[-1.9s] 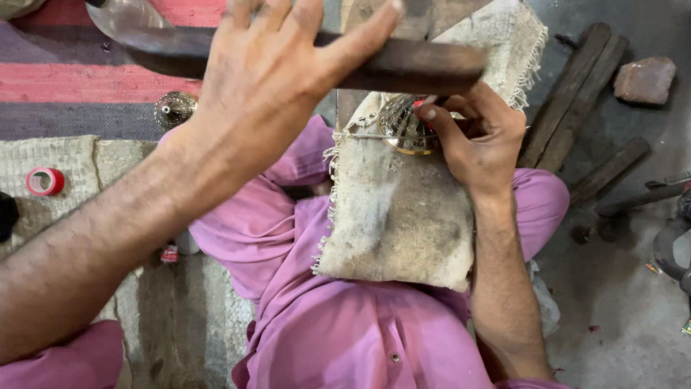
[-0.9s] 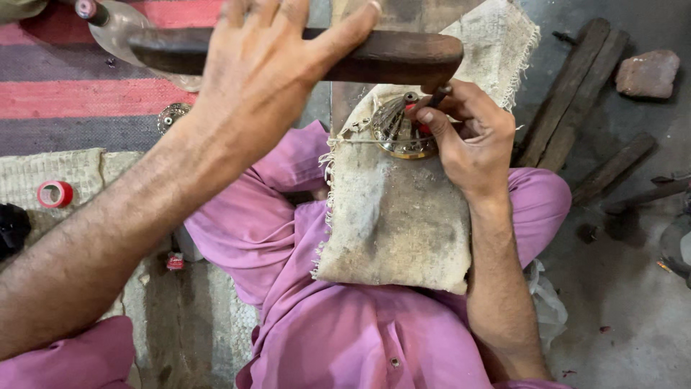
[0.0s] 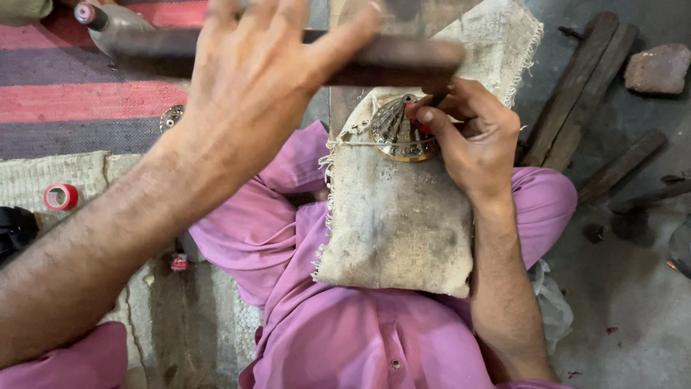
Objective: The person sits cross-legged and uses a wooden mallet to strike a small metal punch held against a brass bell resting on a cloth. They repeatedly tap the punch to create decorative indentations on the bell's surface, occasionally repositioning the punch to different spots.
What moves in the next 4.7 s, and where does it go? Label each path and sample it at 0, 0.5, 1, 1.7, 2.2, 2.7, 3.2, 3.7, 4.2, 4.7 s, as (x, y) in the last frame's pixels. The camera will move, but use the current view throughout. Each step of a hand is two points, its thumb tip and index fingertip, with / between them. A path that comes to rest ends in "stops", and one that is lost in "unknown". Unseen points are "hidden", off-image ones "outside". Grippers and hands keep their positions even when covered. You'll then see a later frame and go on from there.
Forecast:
dark wooden mallet stick: (289, 57) (326, 62) (317, 59) (336, 45) (317, 46) (362, 34) (288, 30) (359, 40) (324, 36) (363, 27)
small dark metal punch: (434, 104) (441, 102) (434, 110) (436, 107) (437, 105) (445, 95) stops
left hand: (308, 59)/(360, 1) (320, 94)/outside (316, 62)/(374, 6) (316, 53)/outside (314, 49)/(370, 0) (324, 60)/outside (309, 36)/outside (339, 70)/outside (327, 45)/outside (330, 38)/outside
right hand: (426, 108)/(430, 84) (429, 109)/(436, 88) (426, 111)/(434, 94) (426, 112)/(432, 93) (429, 111)/(432, 93) (435, 103)/(441, 83) (437, 98)/(439, 79) (438, 103)/(442, 87) stops

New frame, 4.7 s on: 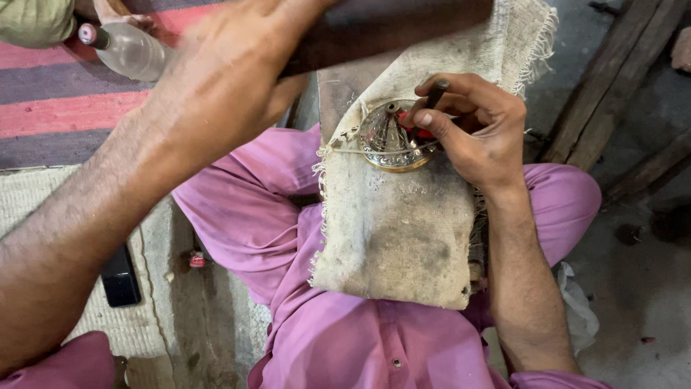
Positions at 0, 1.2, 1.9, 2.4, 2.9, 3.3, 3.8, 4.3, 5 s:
dark wooden mallet stick: (324, 41) (323, 24) (280, 42) (282, 220) (280, 230) (280, 230) (280, 230) (263, 227) (234, 129)
small dark metal punch: (429, 104) (433, 93) (432, 98) (509, 68) (518, 73) (511, 73) (506, 83) (401, 122) (402, 133)
left hand: (291, 55)/outside (301, 58)/outside (277, 63)/outside (308, 234)/(305, 183) (434, 169)/(402, 102) (400, 184)/(398, 106) (373, 184)/(361, 157) (283, 240)/(275, 214) (237, 128)/(247, 84)
right hand: (418, 113)/(423, 90) (425, 101)/(429, 77) (436, 100)/(433, 81) (515, 68)/(524, 48) (523, 66)/(537, 44) (512, 65)/(525, 44) (495, 81)/(515, 53) (386, 129)/(396, 112) (394, 124)/(400, 111)

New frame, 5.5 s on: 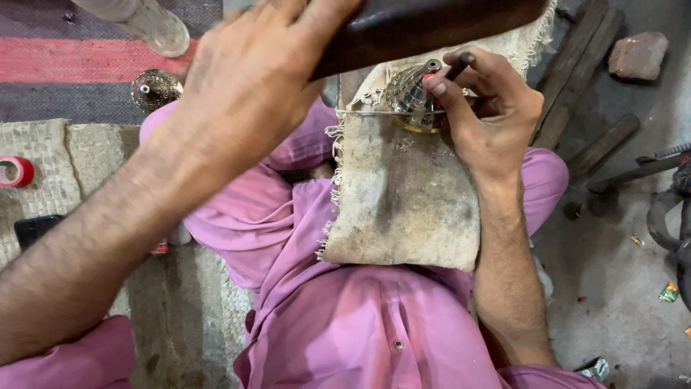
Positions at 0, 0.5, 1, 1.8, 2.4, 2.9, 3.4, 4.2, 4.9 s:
dark wooden mallet stick: (362, 35) (310, 29) (365, 6) (320, 8) (350, 10) (345, 3) outside outside outside
small dark metal punch: (452, 75) (450, 79) (452, 75) (458, 68) (461, 70) (456, 77) (455, 72) (457, 71) (468, 63)
left hand: (298, 40)/(353, 3) (298, 30)/outside (305, 15)/outside (318, 8)/outside (323, 50)/outside (335, 7)/outside (344, 4)/outside outside (357, 3)/outside
right hand: (438, 78)/(451, 61) (440, 76)/(452, 52) (442, 78)/(452, 54) (448, 70)/(454, 52) (448, 75)/(458, 56) (447, 75)/(458, 54) (445, 78)/(453, 57) (447, 77)/(454, 53) (455, 71)/(466, 51)

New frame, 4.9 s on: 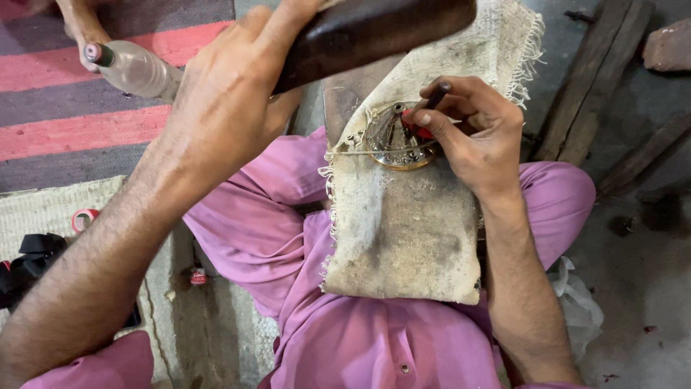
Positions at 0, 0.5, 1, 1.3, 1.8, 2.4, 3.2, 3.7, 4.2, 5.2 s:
dark wooden mallet stick: (322, 49) (260, 53) (318, 49) (329, 61) (339, 50) (336, 39) (343, 30) (270, 53) (291, 238) (288, 279)
small dark metal punch: (431, 104) (437, 98) (431, 104) (430, 104) (429, 106) (430, 106) (438, 93) (458, 83) (512, 70) (525, 80)
left hand: (298, 79)/(322, 3) (275, 57)/(320, 7) (301, 88)/(311, 9) (298, 80)/(345, 18) (299, 70)/(347, 12) (306, 70)/outside (315, 68)/outside (277, 65)/(329, 11) (323, 243)/(320, 197) (424, 176)/(409, 89)
right hand: (420, 112)/(426, 93) (424, 107)/(424, 88) (421, 112)/(426, 91) (421, 113)/(425, 90) (423, 115)/(426, 90) (425, 116)/(426, 87) (431, 103)/(434, 84) (452, 86)/(451, 75) (518, 67)/(520, 55) (537, 65)/(547, 51)

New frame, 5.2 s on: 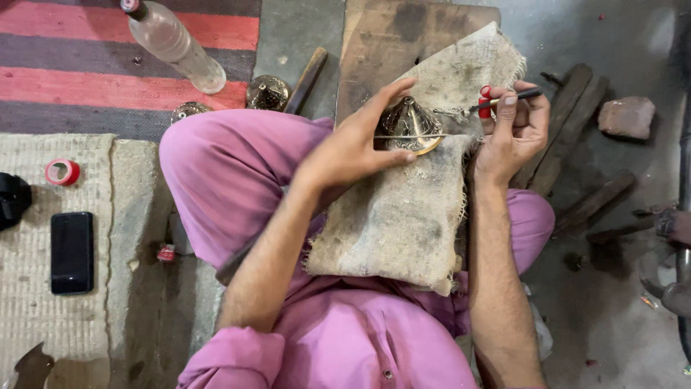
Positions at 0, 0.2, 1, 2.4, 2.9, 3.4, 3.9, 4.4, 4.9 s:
dark wooden mallet stick: (275, 229) (275, 229) (275, 229) (283, 94) (295, 51) (290, 44) (307, 40) (305, 35) (290, 13)
small dark metal punch: (503, 100) (504, 100) (495, 105) (407, 111) stops
engraved conical brass bell: (409, 128) (410, 129) (409, 130) (392, 133) stops
left hand: (413, 160)/(411, 84) (409, 160)/(393, 120) (399, 158)/(388, 151) (299, 135)/(295, 56) (296, 57)/(343, 15) (295, 45)/(347, 12) (291, 41)/(343, 14) (295, 35)/(346, 9) (300, 35)/outside
right hand: (513, 89)/(522, 80) (513, 87)/(520, 79) (504, 80)/(514, 72) (400, 111)/(408, 98) (396, 112)/(408, 104) (398, 114)/(406, 103) (393, 115)/(406, 101) (400, 119)/(412, 110) (397, 112)/(410, 99)

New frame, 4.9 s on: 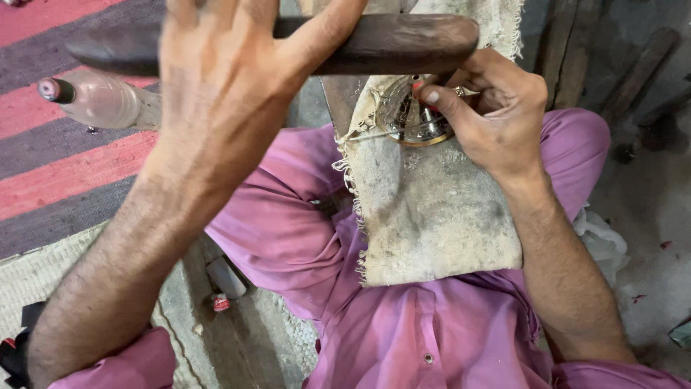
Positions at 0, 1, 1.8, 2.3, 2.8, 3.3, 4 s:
dark wooden mallet stick: (275, 46) (329, 32) (319, 38) (343, 24) (335, 17) (312, 17) (351, 231)
small dark metal punch: (438, 86) (444, 81) (440, 86) (437, 85) (441, 76) (441, 73) (519, 33)
left hand: (286, 56)/outside (302, 77)/outside (302, 55)/outside (300, 43)/outside (301, 58)/outside (291, 29)/outside (372, 238)/(353, 187)
right hand: (426, 91)/(436, 68) (433, 89)/(442, 67) (430, 91)/(436, 72) (433, 93)/(435, 78) (435, 84)/(438, 61) (442, 75)/(441, 59) (527, 28)/(524, 18)

